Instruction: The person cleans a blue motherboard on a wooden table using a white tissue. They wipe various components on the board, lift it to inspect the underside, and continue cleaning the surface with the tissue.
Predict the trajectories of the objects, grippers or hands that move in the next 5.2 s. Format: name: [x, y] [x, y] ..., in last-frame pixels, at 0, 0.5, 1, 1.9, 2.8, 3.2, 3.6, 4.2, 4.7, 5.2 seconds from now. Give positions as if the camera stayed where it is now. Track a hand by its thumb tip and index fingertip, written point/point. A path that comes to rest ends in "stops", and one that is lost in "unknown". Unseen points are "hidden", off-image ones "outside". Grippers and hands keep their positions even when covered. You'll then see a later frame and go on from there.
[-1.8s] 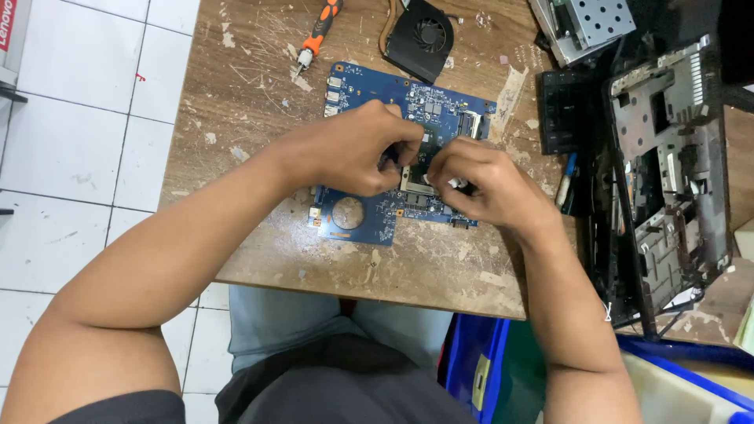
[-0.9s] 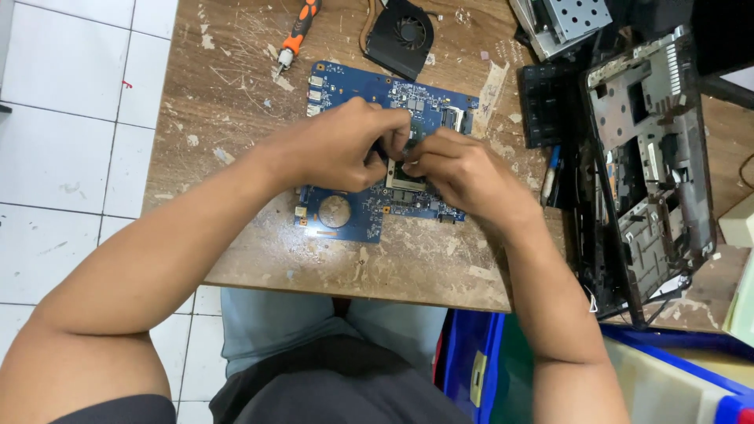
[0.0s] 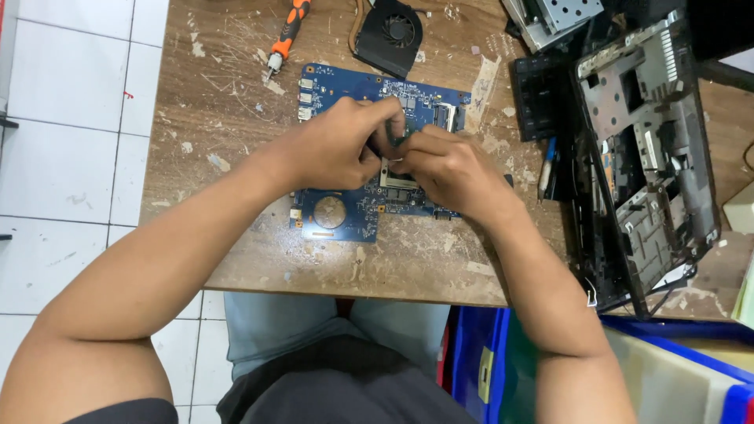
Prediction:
crumpled white tissue: hidden [469, 116] [465, 126] [442, 161] hidden hidden [435, 185] [466, 144] [451, 155] [441, 160]
left hand: [367, 155]/[417, 116] [369, 171]/[406, 171] [375, 168]/[410, 173] [366, 158]/[387, 182] [379, 188]/[390, 162] [379, 188]/[388, 162] [378, 186]/[386, 160] [377, 188]/[399, 176] [375, 185]/[388, 182] [372, 170]/[394, 166]
right hand: [410, 157]/[403, 175] [452, 105]/[461, 83] [443, 114]/[451, 93] [421, 160]/[423, 159] [399, 182]/[401, 192] [399, 182]/[405, 191] [405, 184]/[412, 190] [445, 134]/[450, 131] [431, 151]/[430, 144] [427, 163]/[423, 157]

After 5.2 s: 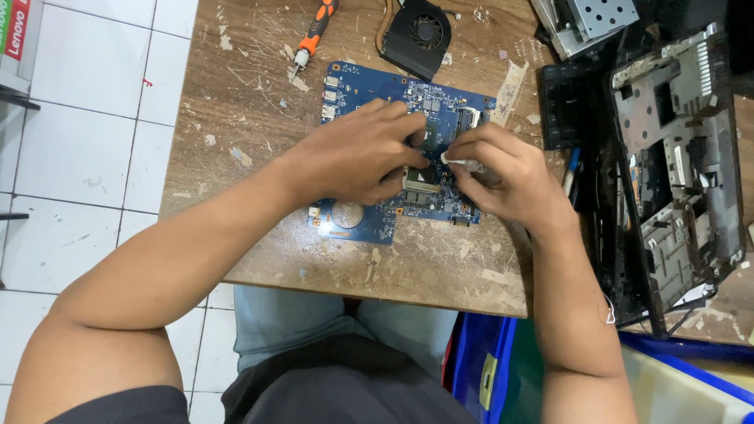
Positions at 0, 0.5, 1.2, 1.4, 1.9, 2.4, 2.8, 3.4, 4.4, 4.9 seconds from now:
crumpled white tissue: [464, 165] [453, 177] [454, 180] [456, 162] [479, 138] [476, 139] [450, 159] hidden [436, 185] [432, 189]
left hand: [394, 171]/[415, 168] [405, 183]/[421, 161] [402, 187]/[415, 162] [401, 186]/[415, 163] [405, 182]/[417, 180] [399, 179]/[416, 182] [401, 158]/[406, 157] [400, 193]/[396, 159] [395, 163]/[389, 164] [391, 131]/[397, 139]
right hand: [450, 167]/[446, 161] [431, 174]/[433, 177] [431, 177]/[434, 184] [436, 154]/[440, 163] [463, 129]/[468, 122] [458, 131]/[466, 122] [435, 163]/[442, 138] [428, 163]/[424, 165] [418, 177]/[424, 177] [418, 187]/[421, 181]

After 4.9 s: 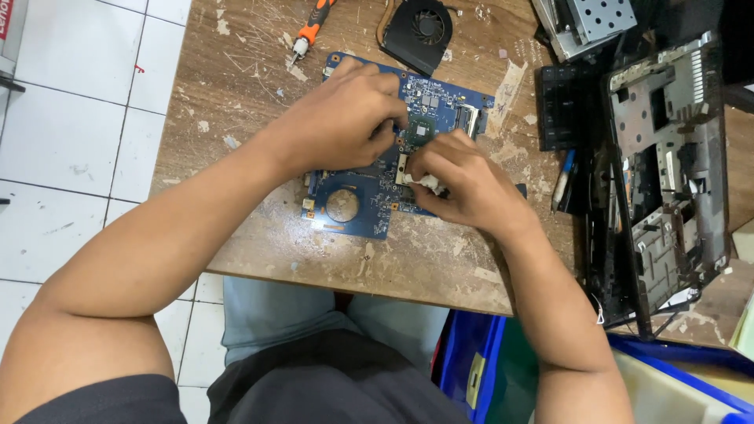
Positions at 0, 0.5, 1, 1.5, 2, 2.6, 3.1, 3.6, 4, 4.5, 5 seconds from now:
crumpled white tissue: [429, 183] [525, 123] stops
left hand: [389, 124]/[394, 133] [399, 198]/[413, 153] [400, 189]/[405, 159] [394, 183]/[406, 157] [395, 189]/[412, 157] [397, 182]/[405, 160] [395, 183]/[405, 157] [393, 182]/[406, 158] [398, 185]/[411, 160] [398, 191]/[417, 158] [402, 180]/[416, 148]
right hand: [413, 181]/[417, 176] [518, 117]/[527, 111] [454, 182]/[434, 169] [438, 187]/[433, 181] [443, 184]/[438, 186] [433, 179]/[432, 185] [443, 162]/[435, 167] [447, 156]/[440, 157] [460, 143]/[455, 145] [516, 114]/[520, 93] [487, 118]/[498, 108]

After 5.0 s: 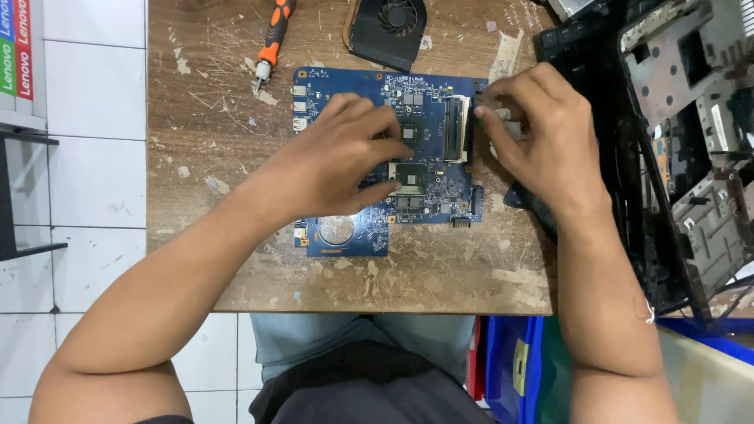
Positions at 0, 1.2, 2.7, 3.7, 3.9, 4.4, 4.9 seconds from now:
blue motherboard: [384, 159] [384, 159] [383, 53] [383, 52] [382, 50] [396, 73] [407, 84]
left hand: [395, 192]/[406, 155] [363, 110]/[328, 71] [260, 54]/outside [274, 71]/[259, 0] [258, 55]/outside [270, 4]/outside [288, 14]/outside
right hand: [480, 108]/[489, 95] [455, 173]/[462, 175] [448, 133]/[464, 76] [434, 147]/[458, 74] [436, 150]/[438, 107] [483, 119]/[506, 95] [471, 109]/[496, 76]

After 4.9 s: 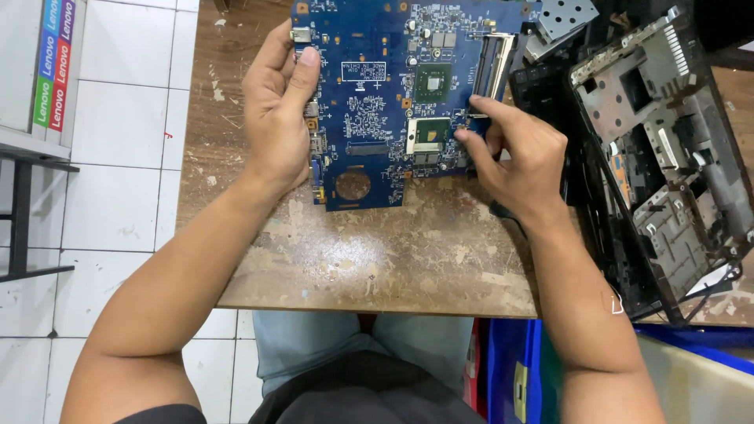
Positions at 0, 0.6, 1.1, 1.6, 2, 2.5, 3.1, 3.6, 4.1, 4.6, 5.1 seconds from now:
left hand: [313, 50]/[316, 18] [315, 51]/[319, 17] [316, 57]/[314, 20] [318, 56]/[321, 21] [319, 56]/[323, 22] [317, 55]/[322, 21] [312, 66]/[311, 26] [303, 86]/[306, 45] [300, 89]/[300, 50] [298, 88]/[299, 48] [299, 86]/[301, 44]
right hand: [457, 128]/[476, 101] [474, 128]/[485, 98] [477, 115]/[534, 66] [477, 118]/[493, 79] [469, 121]/[489, 80] [480, 123]/[489, 76] [449, 151]/[516, 78] [495, 138]/[529, 80] [480, 139]/[521, 101] [501, 141]/[527, 93] [476, 141]/[522, 96]

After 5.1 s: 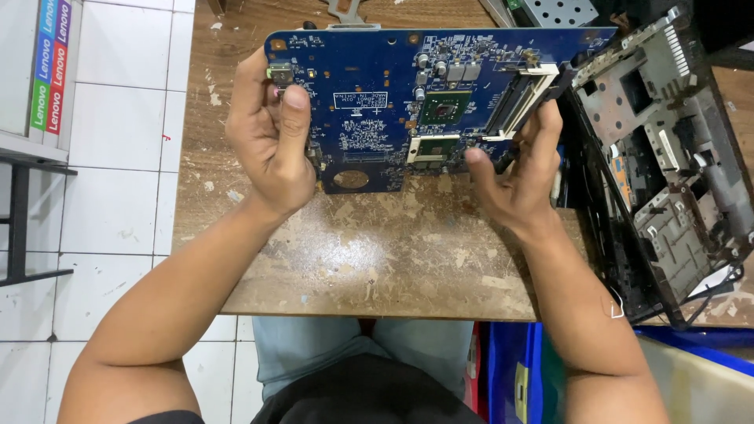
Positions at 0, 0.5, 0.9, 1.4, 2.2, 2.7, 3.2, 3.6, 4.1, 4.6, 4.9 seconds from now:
blue motherboard: [408, 114] [397, 118] [399, 118] [378, 138] [381, 166] [384, 199] stops
crumpled white tissue: hidden hidden hidden hidden [491, 142] [461, 164] [441, 175] [439, 170] [461, 167] [453, 172] [445, 165]
left hand: [294, 92]/[296, 48] [315, 52]/[324, 34] [293, 48]/[295, 29] [304, 59]/[350, 48] [336, 70]/[353, 81] [365, 124]/[360, 114] [375, 139]/[363, 124] [377, 144]/[365, 119] [402, 166]/[398, 148] [398, 180]/[400, 168] [394, 185]/[398, 175]
right hand: [474, 144]/[520, 99] [486, 116]/[485, 119] [450, 141]/[482, 93] [431, 158]/[458, 126] [488, 149]/[493, 126] [465, 165]/[463, 163] [434, 173]/[417, 162] [423, 172]/[415, 158] [436, 166]/[430, 161] [429, 175]/[424, 172] [429, 172]/[422, 158]

